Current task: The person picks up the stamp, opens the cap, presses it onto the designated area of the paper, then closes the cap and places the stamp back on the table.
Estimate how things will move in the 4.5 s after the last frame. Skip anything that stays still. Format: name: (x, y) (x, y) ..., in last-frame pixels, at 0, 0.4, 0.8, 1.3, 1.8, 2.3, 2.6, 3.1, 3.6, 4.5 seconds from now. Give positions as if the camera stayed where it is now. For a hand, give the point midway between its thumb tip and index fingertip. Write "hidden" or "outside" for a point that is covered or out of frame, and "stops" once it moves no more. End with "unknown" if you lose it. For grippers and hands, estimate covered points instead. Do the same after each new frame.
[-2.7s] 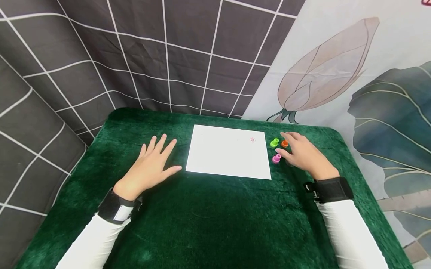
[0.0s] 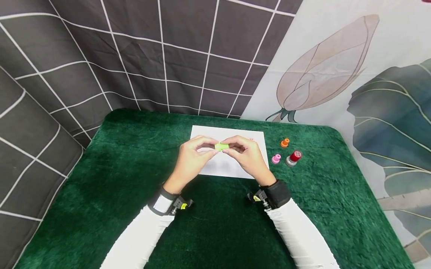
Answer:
green stamp: (224, 146) (233, 143) (220, 141) (202, 143) (199, 144) (198, 144) (198, 144) (198, 144) (207, 133) (224, 145)
green stamp cap: (218, 147) (194, 133) (186, 129) (184, 128) (182, 128) (182, 128) (182, 128) (183, 129) (182, 128) (214, 146)
left hand: (220, 147) (198, 132) (189, 128) (187, 127) (186, 127) (185, 127) (186, 128) (187, 129) (186, 128) (218, 148)
right hand: (225, 148) (233, 143) (220, 142) (204, 142) (202, 141) (201, 142) (201, 142) (201, 142) (207, 133) (227, 145)

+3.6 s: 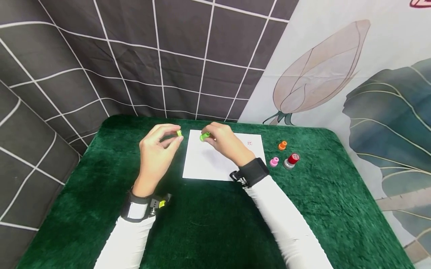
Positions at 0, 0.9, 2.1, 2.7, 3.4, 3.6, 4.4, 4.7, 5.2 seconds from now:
green stamp: (205, 137) (224, 149) (222, 152) (219, 155) (195, 147) (180, 140) (146, 138) (144, 141) (143, 141)
green stamp cap: (179, 133) (214, 151) (216, 154) (212, 157) (192, 149) (179, 143) (146, 141) (145, 144) (144, 144)
left hand: (183, 133) (216, 152) (217, 155) (216, 158) (196, 148) (181, 142) (145, 137) (144, 141) (142, 140)
right hand: (205, 137) (225, 149) (222, 151) (219, 156) (227, 154) (239, 154) (278, 152) (276, 158) (276, 165)

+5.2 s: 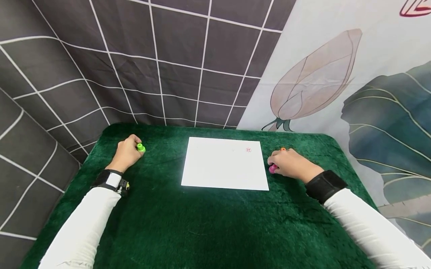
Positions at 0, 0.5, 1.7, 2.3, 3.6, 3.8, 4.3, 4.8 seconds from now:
pink stamp: (273, 168) (272, 168) (247, 160) (237, 162) (224, 153) (221, 153) (216, 154) (215, 154)
pink stamp cap: (272, 171) (271, 171) (240, 161) (230, 161) (183, 140) (179, 138) (172, 138) (172, 137)
left hand: (141, 147) (138, 138) (214, 153) (231, 162) (185, 141) (182, 139) (176, 139) (176, 139)
right hand: (275, 171) (276, 170) (247, 161) (237, 164) (224, 156) (221, 155) stops

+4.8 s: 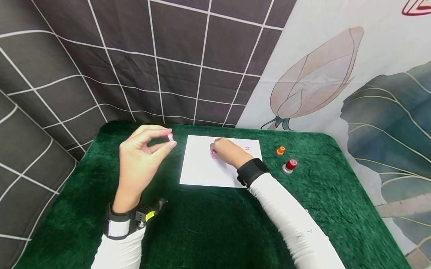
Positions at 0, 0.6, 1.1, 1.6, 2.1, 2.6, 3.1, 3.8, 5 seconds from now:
pink stamp: (214, 153) (214, 154) (214, 155) (221, 147) (232, 146) (227, 153) (224, 157) (223, 159) (170, 142)
pink stamp cap: (170, 137) (172, 138) (173, 137) (173, 137) (189, 144) (206, 154) (216, 158) (215, 160) (168, 146)
left hand: (174, 138) (176, 138) (177, 137) (178, 138) (195, 145) (212, 155) (220, 160) (222, 161) (173, 142)
right hand: (217, 153) (218, 153) (218, 153) (220, 148) (234, 147) (232, 154) (228, 158) (225, 159) (255, 149)

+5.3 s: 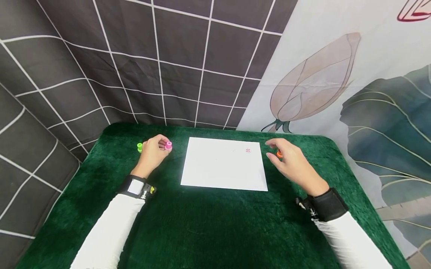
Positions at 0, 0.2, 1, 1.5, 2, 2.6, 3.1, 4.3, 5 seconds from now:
orange stamp: (279, 154) (279, 154) (280, 153) (280, 154) (273, 145) (259, 143) (249, 152) (243, 158) (254, 149)
orange stamp cap: (279, 156) (279, 156) (278, 155) (280, 156) (270, 148) (253, 144) (242, 151) (234, 157) (201, 140)
left hand: (171, 145) (169, 147) (168, 150) (167, 145) (177, 138) (209, 142) (232, 152) (234, 158) (203, 142)
right hand: (271, 149) (277, 147) (281, 155) (282, 154) (275, 148) (261, 147) (250, 155) (241, 160) (254, 151)

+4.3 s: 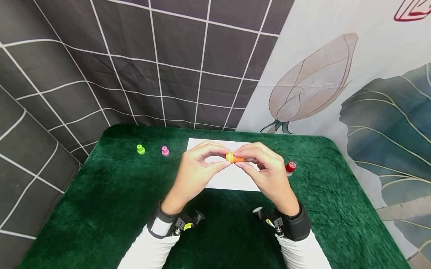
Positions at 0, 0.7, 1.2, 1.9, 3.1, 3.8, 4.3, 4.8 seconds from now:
orange stamp: (237, 158) (250, 150) (238, 155) (233, 157) (233, 158) (250, 145) (241, 152) (234, 156)
orange stamp cap: (230, 158) (198, 141) (192, 138) (188, 137) (193, 138) (199, 142) (222, 153) (227, 156)
left hand: (232, 158) (201, 143) (195, 140) (191, 138) (197, 139) (204, 143) (226, 155) (231, 159)
right hand: (238, 161) (251, 152) (240, 157) (236, 158) (235, 159) (252, 147) (244, 154) (237, 158)

